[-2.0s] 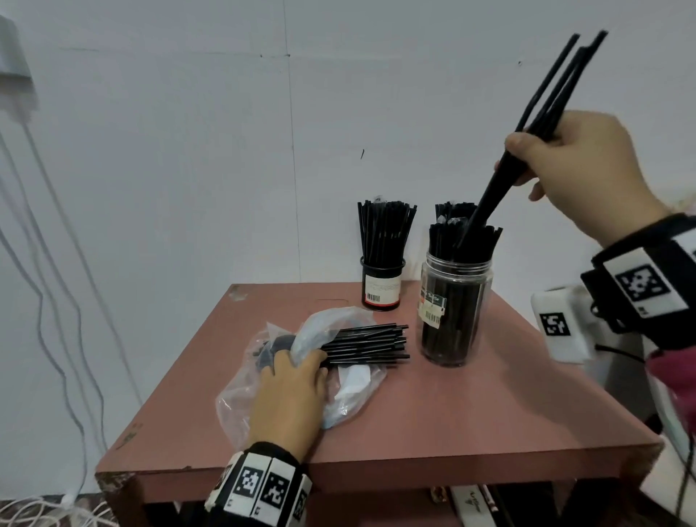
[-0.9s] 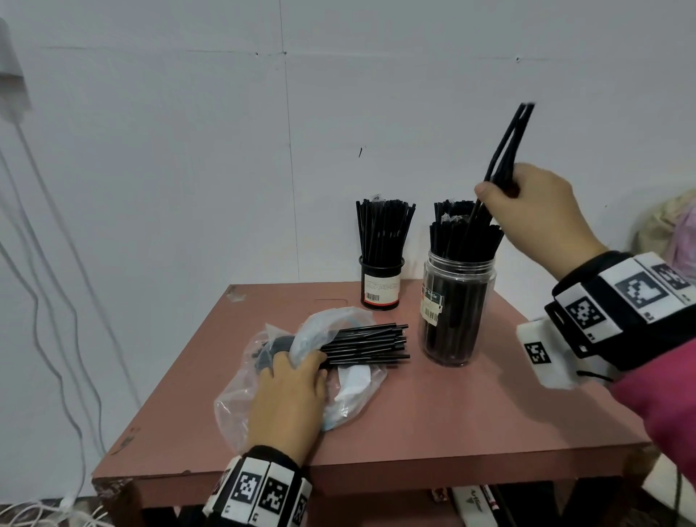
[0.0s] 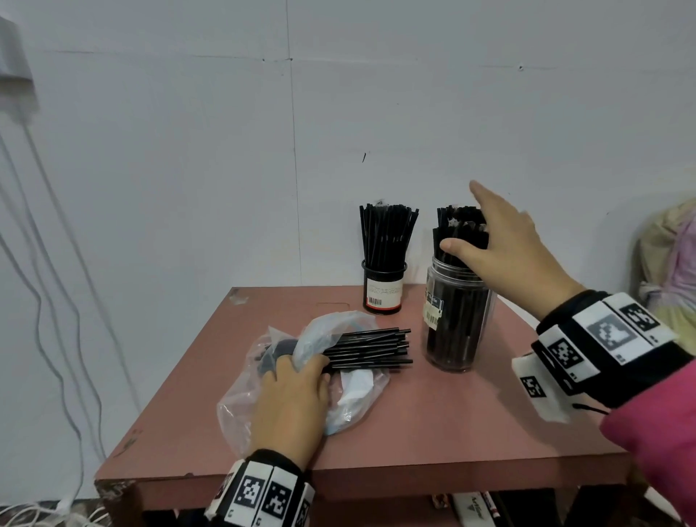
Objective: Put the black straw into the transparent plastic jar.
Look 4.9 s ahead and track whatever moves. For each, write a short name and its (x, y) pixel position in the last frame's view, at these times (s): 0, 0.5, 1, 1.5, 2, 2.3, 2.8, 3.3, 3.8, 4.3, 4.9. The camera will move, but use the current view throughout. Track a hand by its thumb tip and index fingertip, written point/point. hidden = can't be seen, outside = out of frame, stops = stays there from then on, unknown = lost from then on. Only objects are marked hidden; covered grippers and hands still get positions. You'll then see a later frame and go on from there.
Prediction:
bunch of black straws: hidden hidden hidden hidden (356, 356) (361, 360) (366, 354) (362, 360) (368, 355) (384, 349) (407, 342)
left hand: (326, 367)/(329, 350) (326, 368)/(329, 348) (324, 367)/(324, 341) (323, 370)/(318, 334) (329, 370)/(327, 338) (332, 372)/(332, 339) (331, 373)/(329, 337) (332, 367)/(330, 343) (327, 366)/(328, 346) (332, 372)/(333, 346) (331, 369)/(327, 350)
right hand: (445, 236)/(467, 184) (443, 295)/(452, 221) (414, 333)/(419, 303) (366, 348)/(366, 351) (374, 339)/(367, 346) (379, 348)/(375, 343) (367, 355)/(370, 343) (349, 367)/(352, 341) (353, 373)/(356, 347) (359, 351)/(353, 343) (378, 341)/(362, 342)

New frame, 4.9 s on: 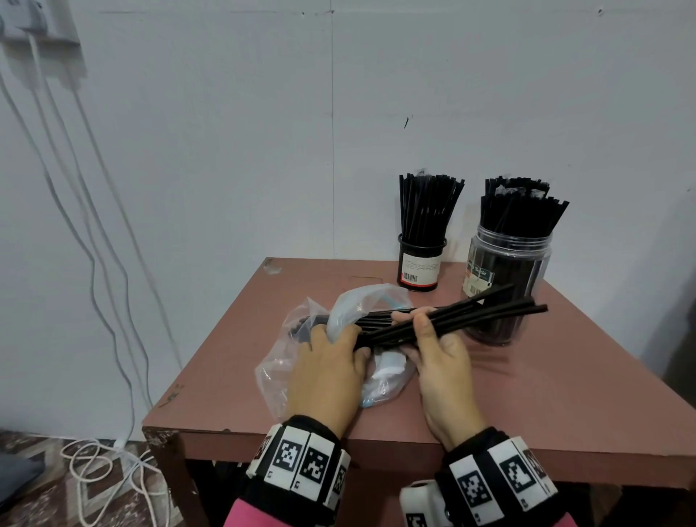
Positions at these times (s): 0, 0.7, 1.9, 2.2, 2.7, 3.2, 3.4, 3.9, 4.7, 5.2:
bunch of black straws: (448, 319) (447, 324) (475, 271) (613, 114) (584, 154) (600, 141) (590, 134) (544, 164) (527, 175) (527, 175)
left hand: (364, 342)/(361, 323) (359, 341)/(367, 306) (356, 341)/(357, 303) stops
right hand: (416, 316)/(399, 316) (437, 308)/(419, 311) (455, 285)/(448, 280) (573, 137)/(574, 126) (559, 154)/(560, 157) (574, 143)/(575, 148) (562, 141)/(564, 146) (517, 176)/(509, 180) (580, 135)/(572, 128) (573, 143)/(554, 141)

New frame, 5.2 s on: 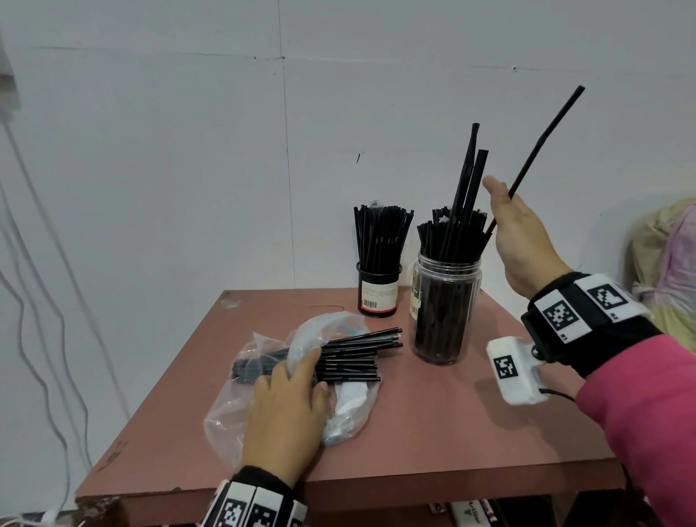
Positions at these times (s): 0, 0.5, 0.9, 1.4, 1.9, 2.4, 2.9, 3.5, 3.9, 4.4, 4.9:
bunch of black straws: (464, 209) (466, 207) (461, 206) (442, 207) (442, 207) (441, 208) (450, 201) (447, 239) hidden hidden hidden
right hand: (498, 182)/(484, 179) (527, 171)/(504, 155) (479, 203)/(475, 199) (474, 193)/(458, 187) (460, 170)/(452, 192) (452, 180)/(439, 191) (445, 154)/(448, 116) (454, 199)/(439, 177) (441, 211)/(441, 208) (452, 195)/(452, 196) (437, 203)/(445, 229)

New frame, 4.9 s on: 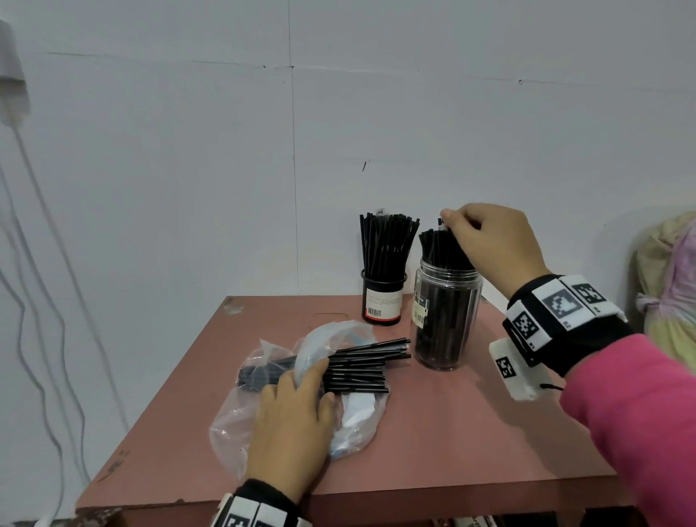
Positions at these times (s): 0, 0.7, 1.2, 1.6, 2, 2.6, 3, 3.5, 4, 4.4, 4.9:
bunch of black straws: hidden hidden hidden hidden (345, 382) (362, 366) (383, 371) (413, 368) (420, 348) (415, 276) (327, 200)
left hand: (328, 386)/(326, 345) (326, 386)/(323, 346) (328, 391)/(325, 350) (323, 391)/(333, 358) (328, 386)/(324, 365) (332, 381)/(327, 353) (332, 380)/(330, 352) (325, 374)/(335, 352) (331, 389)/(347, 356) (409, 337)/(408, 309) (357, 225)/(363, 228)
right hand: (446, 212)/(453, 239) (391, 335)/(379, 330) (351, 387)/(358, 366) (354, 389)/(360, 376) (352, 401)/(366, 364) (375, 361)/(374, 370) (391, 358)/(386, 367) (428, 349)/(411, 364) (428, 323)/(415, 349) (396, 268)/(398, 289) (427, 221)/(464, 192)

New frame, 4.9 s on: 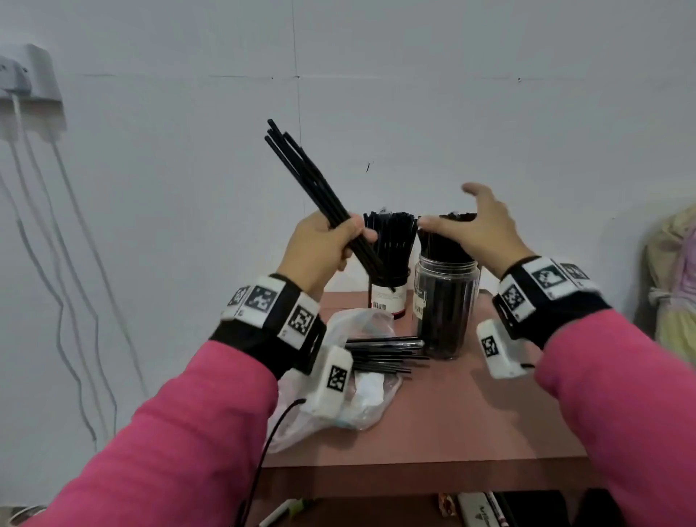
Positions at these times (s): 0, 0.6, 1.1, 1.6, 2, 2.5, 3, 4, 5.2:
bunch of black straws: (326, 200) (382, 199) (431, 212) (400, 213) (435, 208) (437, 209) hidden hidden hidden
left hand: (355, 222)/(360, 225) (400, 204)/(403, 211) (442, 248)/(439, 235) (415, 217)/(407, 220) (447, 245)/(433, 228) (427, 181)/(414, 131) (431, 229)/(433, 199) (355, 379)/(356, 359) (350, 388)/(341, 354)
right hand: (421, 218)/(459, 189) (429, 222)/(427, 232) (446, 200)/(440, 245) (442, 201)/(446, 244) (439, 203)/(455, 246) (460, 159)/(464, 123) (471, 210)/(462, 183) (392, 364)/(382, 366) (374, 372)/(376, 358)

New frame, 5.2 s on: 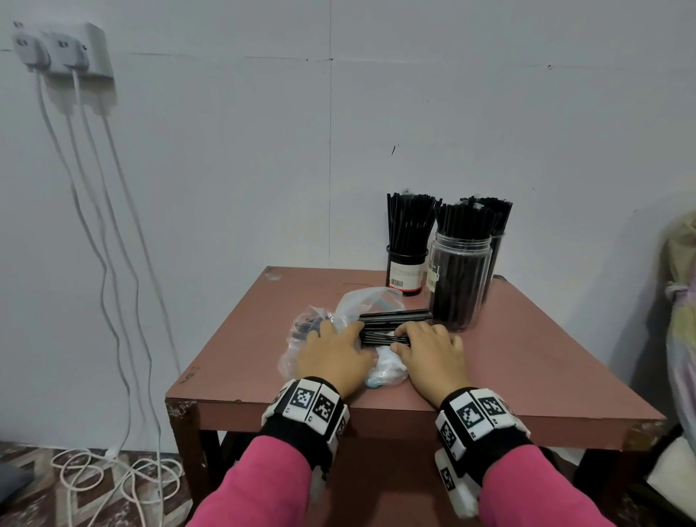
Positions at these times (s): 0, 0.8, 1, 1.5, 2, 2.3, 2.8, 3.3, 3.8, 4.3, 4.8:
bunch of black straws: hidden (379, 340) (378, 338) (407, 318) (447, 277) (441, 248) (366, 188) (418, 168) (411, 189) (459, 190) (463, 191)
left hand: (369, 348)/(361, 319) (366, 347)/(360, 319) (365, 347)/(359, 318) (373, 338)/(361, 306) (395, 298)/(389, 276) (417, 284)/(422, 284) (386, 214)/(389, 213) (434, 184)/(436, 182) (427, 198)/(423, 200) (472, 219)/(448, 205) (472, 155)/(475, 129)
right hand: (392, 336)/(393, 325) (395, 351)/(396, 328) (402, 343)/(398, 334) (451, 312)/(447, 307) (467, 267)/(459, 263) (448, 232)/(438, 220) (463, 196)/(488, 175) (454, 199)/(447, 202) (453, 199)/(446, 202) (464, 182)/(463, 222) (500, 172)/(455, 198)

